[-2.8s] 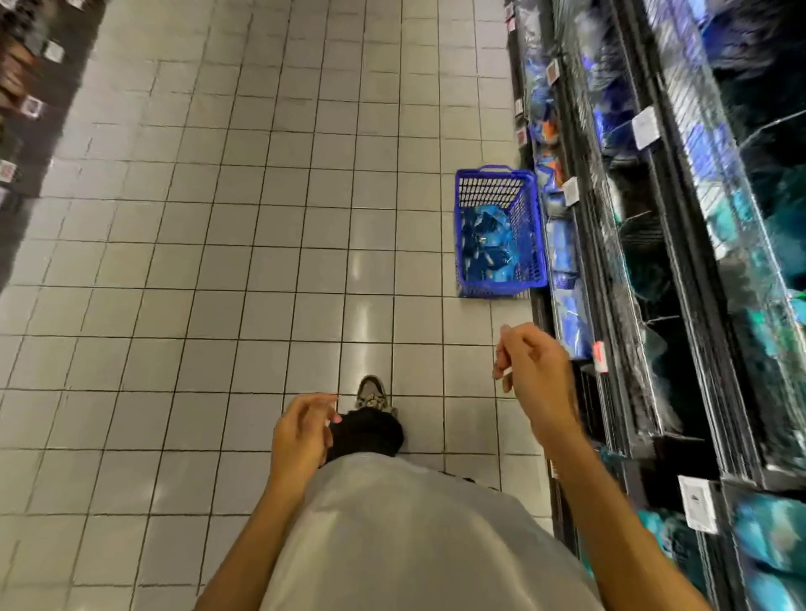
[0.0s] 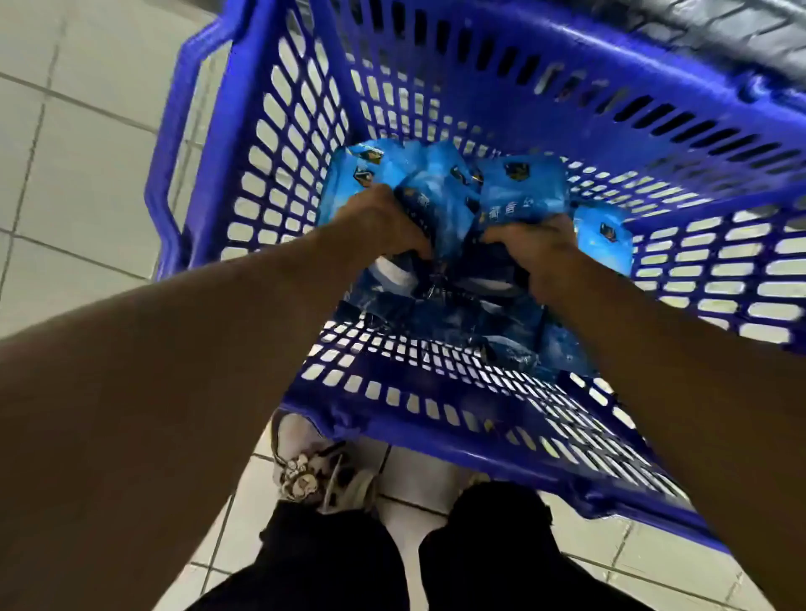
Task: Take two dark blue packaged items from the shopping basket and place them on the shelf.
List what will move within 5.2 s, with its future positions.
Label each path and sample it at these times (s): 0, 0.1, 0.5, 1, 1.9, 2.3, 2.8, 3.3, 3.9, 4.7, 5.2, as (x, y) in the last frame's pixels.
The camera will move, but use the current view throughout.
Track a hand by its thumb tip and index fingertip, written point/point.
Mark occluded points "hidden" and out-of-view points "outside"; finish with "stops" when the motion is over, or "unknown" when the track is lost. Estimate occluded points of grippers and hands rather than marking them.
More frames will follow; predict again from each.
dark blue salt pouch: hidden (417, 226) (333, 284) hidden hidden hidden hidden hidden hidden hidden hidden
dark blue salt pouch with bent top: (516, 227) (513, 233) (657, 363) hidden hidden hidden hidden hidden hidden hidden hidden
right hand: (474, 230)/(494, 226) (471, 260)/(486, 250) (597, 458)/(543, 375) unknown

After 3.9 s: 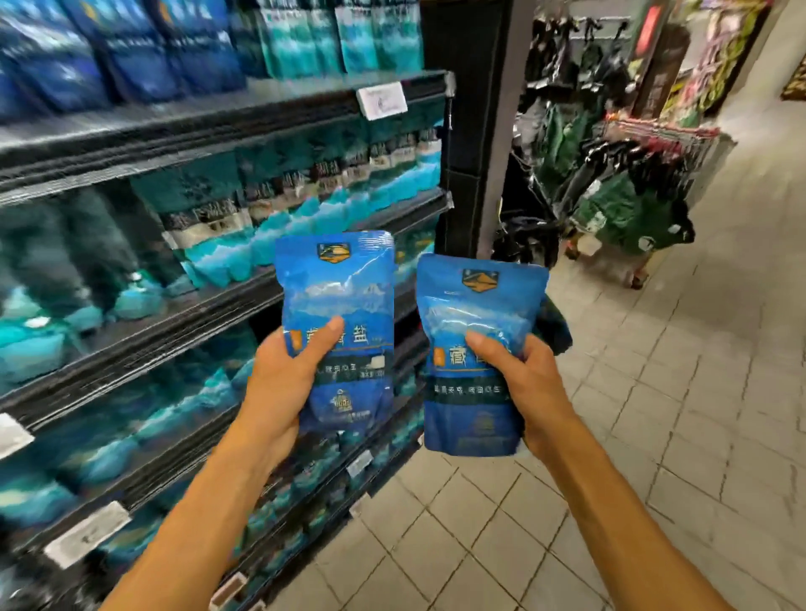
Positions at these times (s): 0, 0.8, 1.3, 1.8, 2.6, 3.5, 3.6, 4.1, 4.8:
dark blue salt pouch: (338, 331) outside outside outside outside outside hidden hidden hidden
dark blue salt pouch with bent top: (477, 355) outside outside outside outside (27, 62) hidden hidden hidden
left hand: (335, 323)/(340, 317) outside outside outside outside (32, 397)/(64, 407) (55, 471)/(87, 473) outside outside
right hand: (467, 337)/(466, 326) outside (54, 54)/(65, 48) (52, 63)/(118, 60) (35, 62)/(109, 69) (161, 326)/(179, 340) (188, 377)/(207, 388) (299, 528)/(303, 535) outside

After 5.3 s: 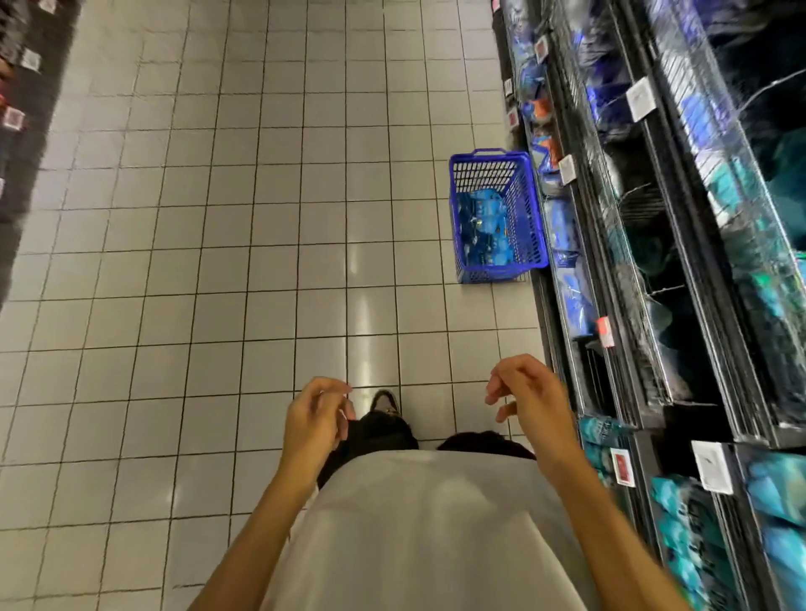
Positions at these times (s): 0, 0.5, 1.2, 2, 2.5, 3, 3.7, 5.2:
dark blue salt pouch: hidden hidden hidden (487, 194) (487, 194) (481, 216) (492, 174) (580, 38)
dark blue salt pouch: hidden hidden hidden (498, 241) (498, 241) (489, 271) (495, 189) (513, 93)
left hand: (338, 389)/(352, 395) (370, 180)/(381, 189) (377, 48)/(388, 56) (478, 85)/(476, 89) (471, 202)/(474, 204) (468, 224)/(467, 223) (475, 187)/(485, 186) (545, 33)/(564, 71)
right hand: (499, 371)/(491, 379) (529, 296)/(525, 297) (504, 42)/(499, 53) (498, 132)/(492, 127) (485, 240)/(482, 244) (477, 266)/(476, 276) (492, 182)/(488, 186) (516, 98)/(516, 127)

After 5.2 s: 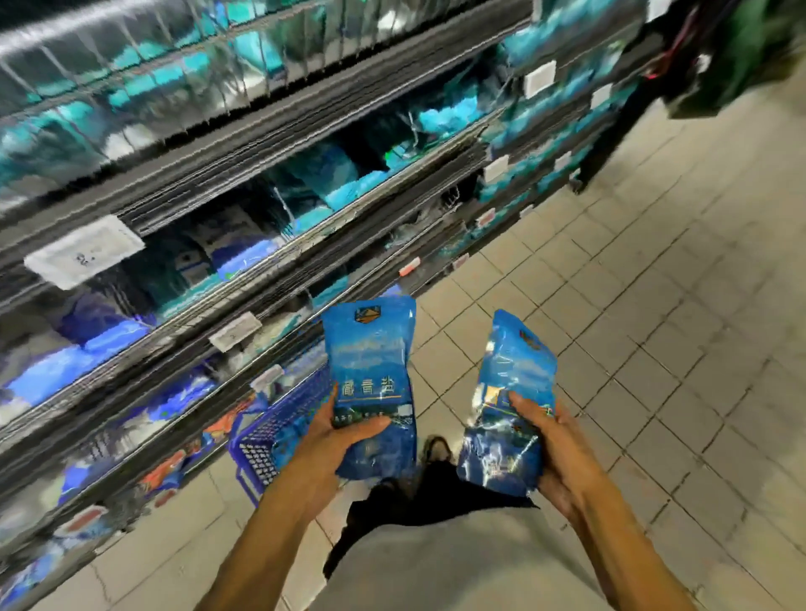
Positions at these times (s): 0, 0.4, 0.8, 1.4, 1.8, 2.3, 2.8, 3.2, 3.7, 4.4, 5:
dark blue salt pouch: (373, 387) (534, 357) (727, 327) outside outside outside outside outside outside outside outside
dark blue salt pouch: (509, 406) (673, 451) outside outside outside outside outside outside outside outside outside
left hand: (387, 431)/(376, 391) (524, 364)/(523, 347) (723, 335)/(690, 321) outside/(774, 149) outside outside outside outside outside outside outside
right hand: (508, 400)/(496, 390) (683, 417)/(651, 414) outside outside outside outside outside outside outside outside outside

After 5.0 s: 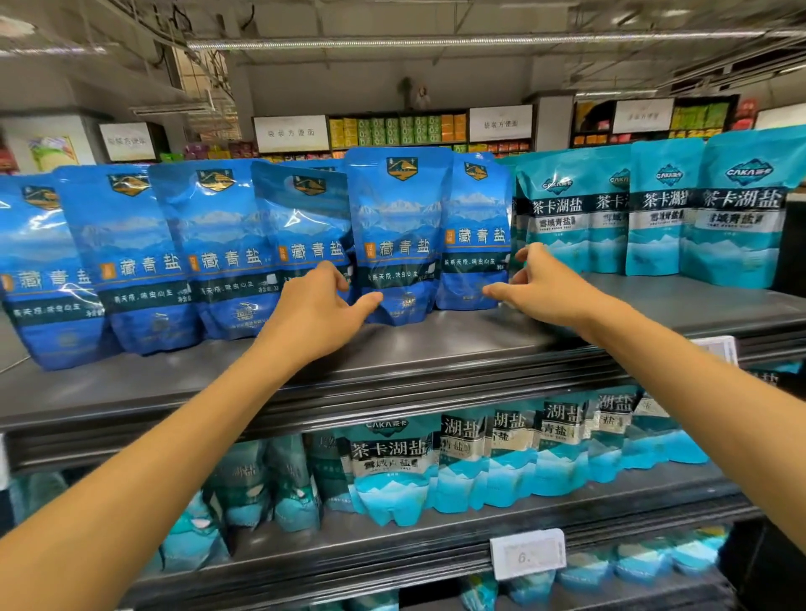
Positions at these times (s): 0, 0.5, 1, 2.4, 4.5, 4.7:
left hand: (379, 292)/(344, 290) (194, 508)/(205, 501) outside unknown
right hand: (481, 290)/(510, 269) (357, 497)/(352, 516) outside unknown

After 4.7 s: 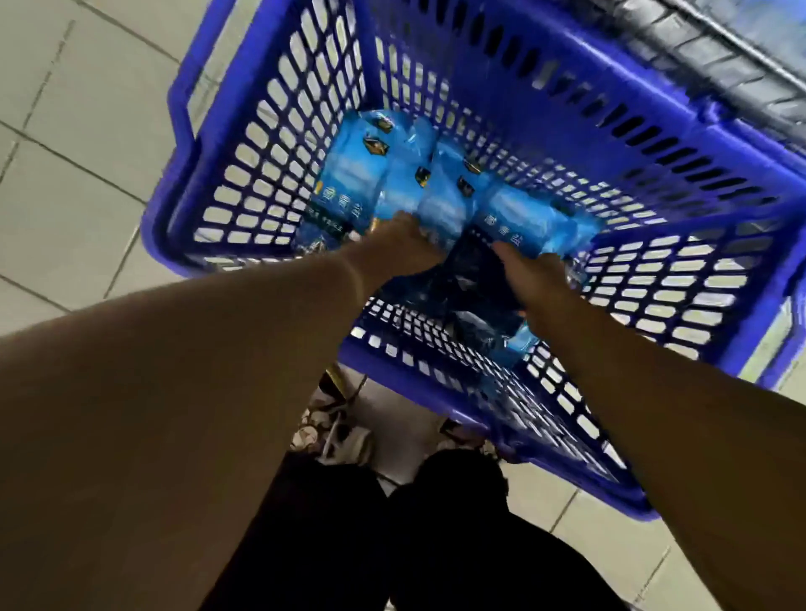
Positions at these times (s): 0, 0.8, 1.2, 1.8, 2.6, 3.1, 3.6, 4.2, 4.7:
dark blue salt pouch: (405, 214) (445, 170) hidden hidden hidden hidden hidden hidden hidden
dark blue salt pouch: (506, 252) (621, 334) hidden hidden hidden hidden hidden hidden hidden
left hand: (437, 247)/(407, 229) (464, 264)/(467, 233) unknown
right hand: (492, 237)/(516, 262) (651, 367)/(592, 326) unknown

